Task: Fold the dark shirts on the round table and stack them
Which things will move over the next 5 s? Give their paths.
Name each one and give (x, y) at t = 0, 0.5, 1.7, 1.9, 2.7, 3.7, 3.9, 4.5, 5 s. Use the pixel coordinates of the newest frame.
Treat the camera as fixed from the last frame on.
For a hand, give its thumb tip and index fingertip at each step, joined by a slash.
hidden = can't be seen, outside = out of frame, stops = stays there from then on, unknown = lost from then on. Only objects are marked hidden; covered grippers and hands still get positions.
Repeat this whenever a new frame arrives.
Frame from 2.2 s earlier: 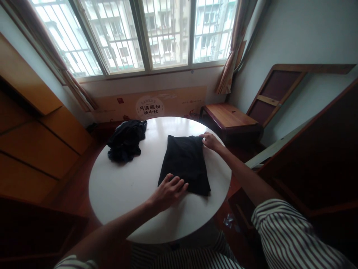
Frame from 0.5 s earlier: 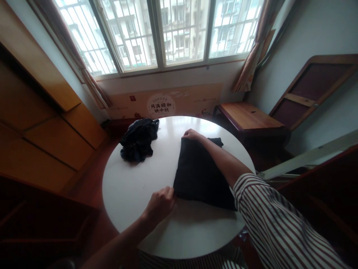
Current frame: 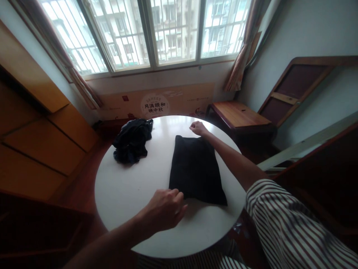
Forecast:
left hand: (185, 205)/(180, 205) (222, 203)/(214, 198) (197, 199)/(193, 192) (193, 198)/(190, 193) (208, 205)/(204, 195) (188, 195)/(189, 190) (178, 193)/(183, 189) (168, 196)/(178, 192) (164, 193)/(164, 196)
right hand: (189, 130)/(190, 130) (207, 140)/(211, 140) (199, 139)/(199, 138) (194, 142)/(194, 141) (203, 133)/(204, 133) (209, 139)/(210, 139) (197, 144)/(197, 143) (189, 142)/(191, 142) (180, 137)/(180, 138)

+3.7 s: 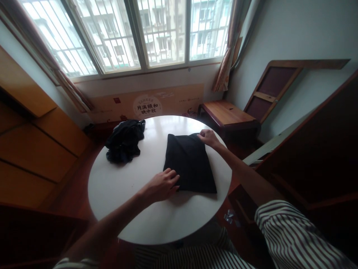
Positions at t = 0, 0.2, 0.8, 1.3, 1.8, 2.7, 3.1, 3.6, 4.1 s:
left hand: (178, 186)/(179, 182) (169, 185)/(174, 181) (161, 189)/(170, 185) (157, 187)/(157, 190) (170, 190)/(169, 189) (208, 188)/(199, 182) (211, 190)/(210, 191) (192, 167)/(191, 161) (182, 184)/(188, 177)
right hand: (198, 136)/(198, 136) (187, 140)/(187, 140) (180, 140)/(182, 140) (171, 135)/(172, 136) (184, 132)/(184, 132) (191, 135)/(191, 135) (198, 137)/(200, 133) (182, 143)/(182, 139) (182, 144)/(185, 139)

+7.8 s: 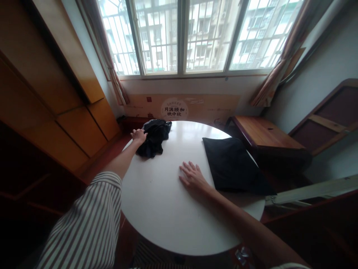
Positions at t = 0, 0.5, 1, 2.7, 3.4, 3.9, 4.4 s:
black polo shirt with white sleeve stripes: hidden (169, 120) (177, 167) (162, 164) (193, 129) (182, 170) (179, 172)
right hand: (179, 178)/(179, 167) (181, 174)/(187, 156) unknown

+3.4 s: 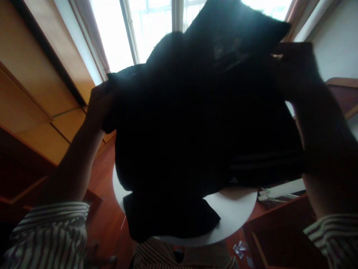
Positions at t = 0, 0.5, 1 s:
black polo shirt with white sleeve stripes: (187, 127) (179, 168) (176, 169)
left hand: (126, 89)/(126, 85) (171, 156)/(174, 153) (137, 198)/(148, 196)
right hand: (262, 62)/(241, 79) (203, 172)/(201, 167) (226, 218)/(214, 215)

